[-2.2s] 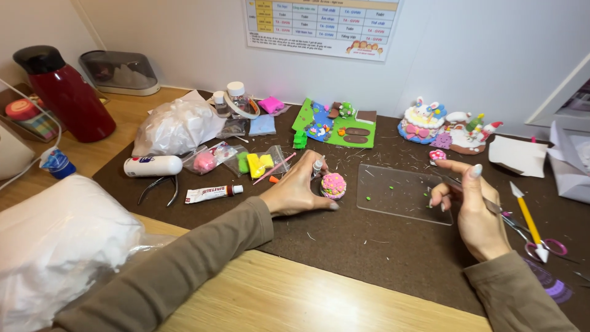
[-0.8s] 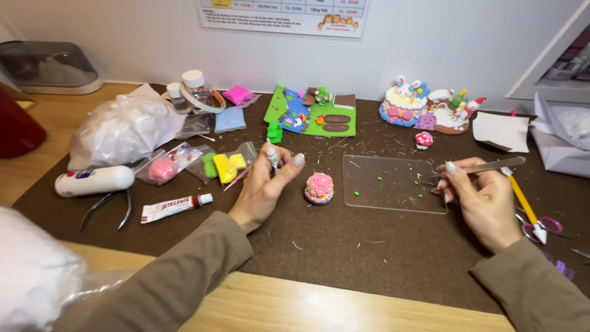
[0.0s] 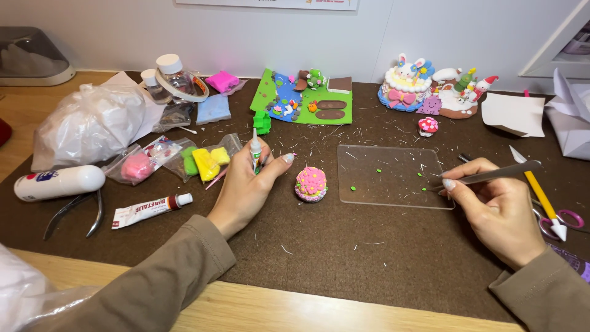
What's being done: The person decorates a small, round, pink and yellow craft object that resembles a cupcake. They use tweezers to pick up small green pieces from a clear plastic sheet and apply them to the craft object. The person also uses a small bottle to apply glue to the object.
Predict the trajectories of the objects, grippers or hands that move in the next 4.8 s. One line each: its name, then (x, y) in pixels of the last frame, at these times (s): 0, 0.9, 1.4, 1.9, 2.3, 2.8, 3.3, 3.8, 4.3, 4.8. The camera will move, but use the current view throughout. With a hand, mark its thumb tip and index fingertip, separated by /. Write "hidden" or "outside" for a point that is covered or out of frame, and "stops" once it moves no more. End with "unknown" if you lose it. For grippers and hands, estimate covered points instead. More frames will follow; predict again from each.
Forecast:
small glue bottle with nozzle: (255, 153) (260, 153) (261, 153) (263, 154) (263, 153) (299, 170) (330, 215) (323, 213) (320, 228) (322, 231)
metal tweezers: (484, 176) (487, 165) (477, 163) (479, 162) (483, 162) (499, 177) (483, 227) (486, 235) (486, 296) (488, 300)
tiny green clay leaf: (424, 189) (424, 189) (424, 189) (424, 189) (427, 189) (413, 194) (386, 235) (387, 229) (394, 233) (394, 236)
left hand: (289, 157)/(260, 163) (290, 155)/(268, 169) (292, 156)/(268, 171) (292, 157)/(269, 171) (292, 157)/(269, 171) (341, 169)/(319, 191) (371, 219)/(382, 232) (373, 219)/(381, 227) (379, 219)/(393, 227) (381, 222)/(395, 229)
right hand: (448, 183)/(445, 182) (453, 170)/(449, 170) (444, 171)/(439, 171) (447, 171)/(441, 170) (448, 169)/(442, 167) (453, 182)/(446, 177) (432, 234)/(419, 229) (435, 232)/(442, 234) (423, 255)/(437, 250) (424, 257)/(434, 252)

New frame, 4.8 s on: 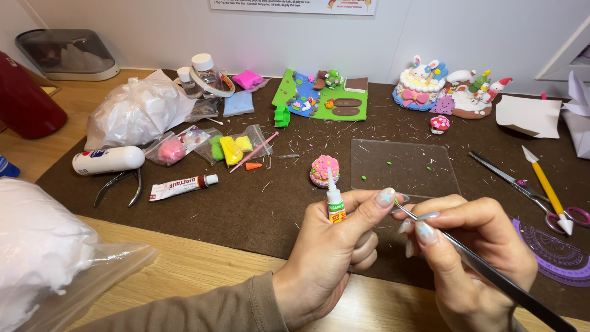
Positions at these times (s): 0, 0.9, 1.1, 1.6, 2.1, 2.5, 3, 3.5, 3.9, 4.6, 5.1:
pink and yellow clay cupcake: (324, 171) (324, 171) (324, 171) (324, 171) (324, 171) (324, 171) (324, 171) (324, 171) (326, 171) (334, 179) (337, 184)
small glue bottle with nozzle: (335, 203) (366, 189) (347, 201) (367, 198) (383, 210) (383, 210) (381, 208) (271, 147) (299, 152) (315, 167) (318, 169)
metal tweezers: (479, 263) (521, 208) (515, 199) (515, 193) (492, 195) (487, 195) (489, 193) (446, 188) (400, 153) (406, 170) (413, 166)
tiny green clay leaf: (396, 201) (437, 167) (437, 162) (430, 171) (418, 185) (412, 188) (417, 184) (375, 181) (341, 157) (349, 187) (352, 188)
left hand: (387, 195)/(400, 204) (366, 188)/(377, 211) (347, 178)/(369, 214) (369, 199)/(376, 199) (382, 214)/(383, 214) (383, 217)/(387, 215) (379, 213)/(379, 211) (314, 165)/(273, 157) (335, 194)/(305, 159) (334, 196)/(319, 162) (334, 202)/(323, 167)
right hand: (424, 227)/(434, 224) (468, 185)/(473, 183) (465, 176)/(468, 176) (463, 181)/(465, 183) (449, 189)/(451, 197) (443, 191)/(445, 199) (450, 188)/(450, 195) (400, 188)/(396, 184) (367, 157)/(361, 149) (374, 168)/(371, 182) (379, 162)/(376, 186)

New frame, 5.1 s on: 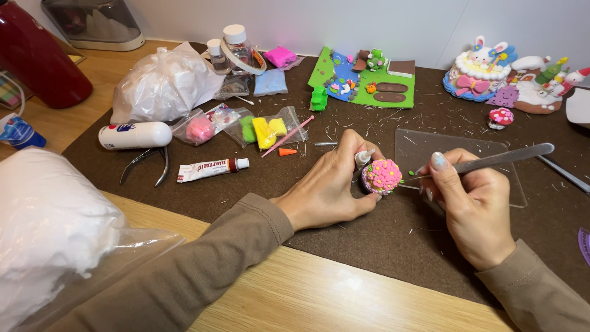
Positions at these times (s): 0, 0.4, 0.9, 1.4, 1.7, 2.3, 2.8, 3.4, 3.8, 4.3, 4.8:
right hand: (435, 156)/(427, 183) (434, 157)/(425, 184) (434, 157)/(426, 184) (432, 156)/(423, 184) (439, 156)/(428, 170) (432, 157)/(436, 172) stops

